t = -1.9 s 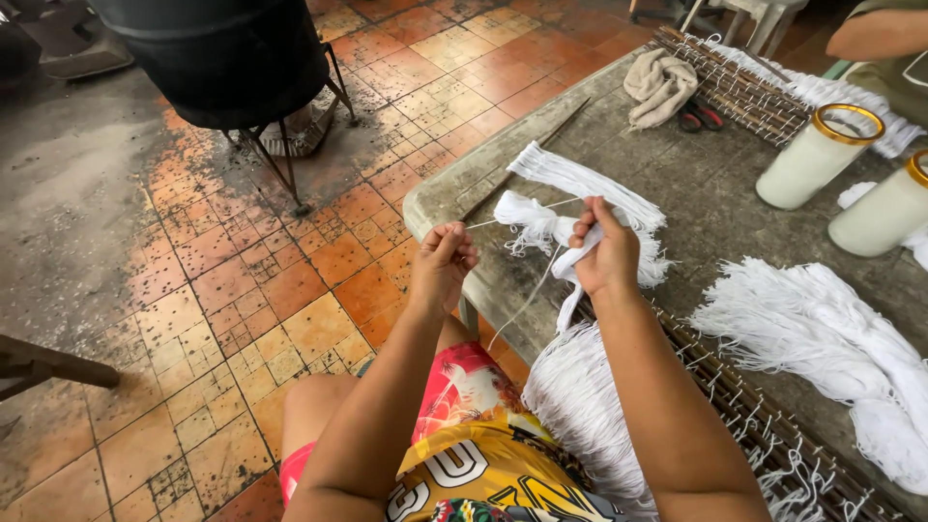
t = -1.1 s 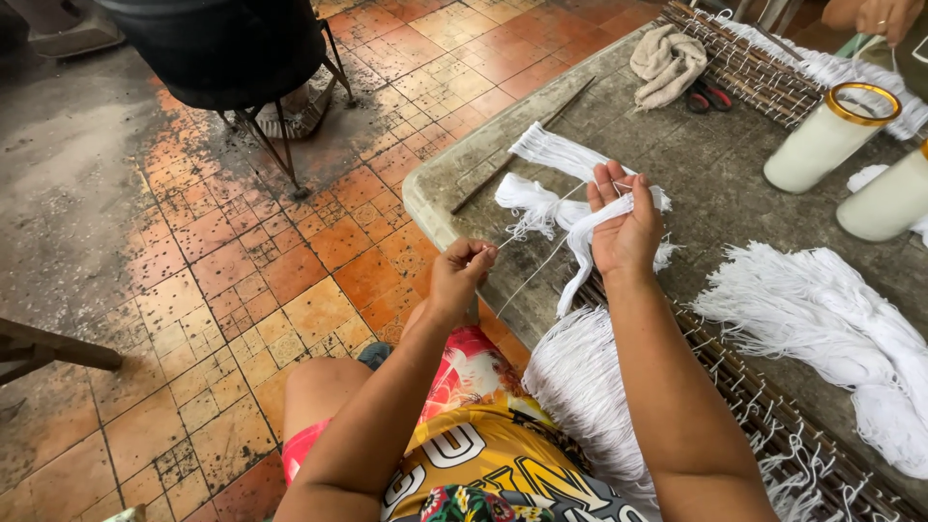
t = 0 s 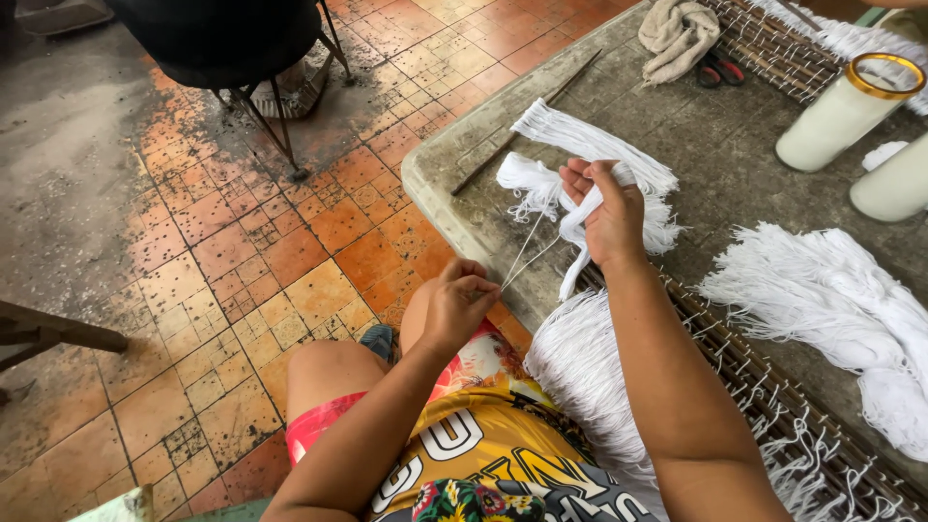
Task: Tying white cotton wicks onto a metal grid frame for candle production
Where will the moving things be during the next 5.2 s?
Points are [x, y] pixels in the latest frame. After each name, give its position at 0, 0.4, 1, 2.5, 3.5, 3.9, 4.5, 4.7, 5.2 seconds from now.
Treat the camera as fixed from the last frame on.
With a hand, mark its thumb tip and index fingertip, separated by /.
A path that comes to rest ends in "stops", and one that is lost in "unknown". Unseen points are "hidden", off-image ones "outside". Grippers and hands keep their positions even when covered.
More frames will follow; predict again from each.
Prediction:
small bunch of looped white wicks: [576, 222] [572, 224] [526, 215] [538, 203] [556, 232] [585, 227] [528, 241] [523, 242] [530, 224]
single white cotton wick: [525, 254] [526, 251] [438, 246] [494, 209] [543, 190] hidden hidden hidden hidden
single white cotton wick: hidden hidden hidden hidden hidden hidden [481, 177] [414, 163] [391, 223]
left hand: [501, 295]/[497, 290] [489, 283]/[484, 280] [404, 220]/[401, 220] [488, 211]/[488, 214] [517, 206]/[516, 203] [512, 212]/[512, 211] [472, 173]/[471, 173] [295, 124]/[304, 130] [471, 182]/[470, 185]
right hand: [596, 165]/[590, 173] [598, 159]/[599, 162] [485, 239]/[492, 223] [501, 201]/[499, 199] [579, 174]/[559, 128] [624, 149]/[620, 121] [566, 174]/[551, 187] [552, 181]/[547, 186] [501, 206]/[497, 195]

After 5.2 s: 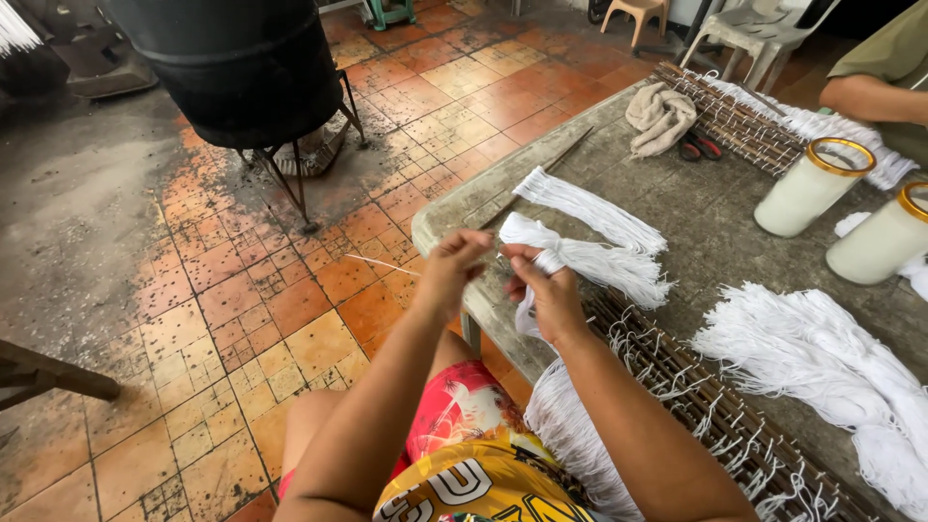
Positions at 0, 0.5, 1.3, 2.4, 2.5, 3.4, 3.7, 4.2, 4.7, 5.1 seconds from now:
small bunch of looped white wicks: [539, 276] [538, 288] [576, 271] [578, 266] [578, 265] [521, 270] [538, 265] [543, 259] [538, 291] [541, 290]
single white cotton wick: [413, 271] [505, 295] [521, 297] [536, 286] [537, 285] [465, 304] [485, 318] [505, 253] [520, 253] [526, 255]
left hand: [488, 236]/[486, 239] [491, 234]/[479, 230] [487, 283]/[484, 276] [505, 312]/[497, 308] [506, 313]/[498, 309] [456, 260]/[470, 253] [511, 270]/[509, 258] [517, 257]/[513, 251] [517, 242]/[513, 237] [530, 255]/[525, 253]
right hand: [513, 258]/[510, 248] [513, 280]/[508, 275] [623, 216]/[616, 217] [643, 214]/[634, 214] [643, 213]/[633, 214] [482, 283]/[489, 276] [495, 267]/[501, 263] [528, 244]/[516, 253] [528, 250]/[528, 253] [533, 247]/[528, 249]

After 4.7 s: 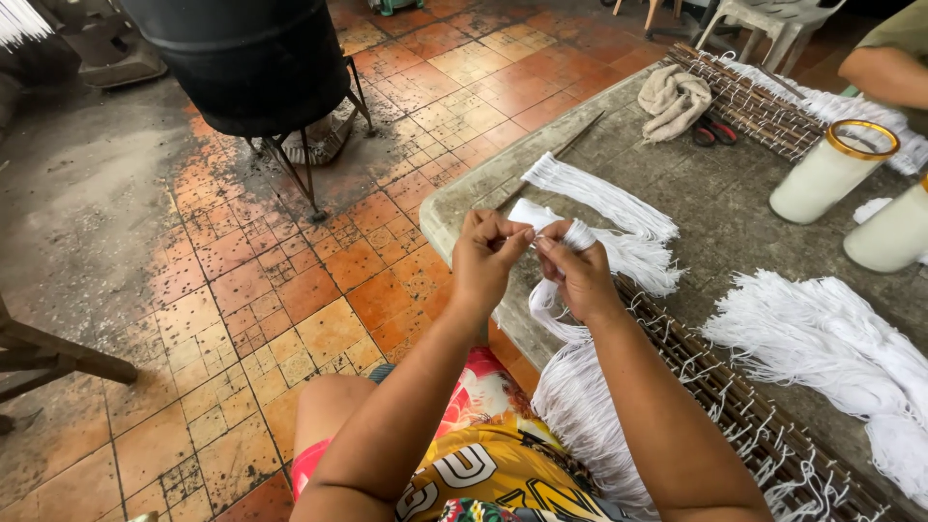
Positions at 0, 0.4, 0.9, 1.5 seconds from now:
left hand: [530, 232]/[526, 227] [543, 245]/[538, 244] [540, 241]/[535, 239] [544, 236]/[545, 235]
right hand: [541, 240]/[541, 243] [546, 237]/[540, 240] [546, 242]/[547, 244] [560, 240]/[560, 248]

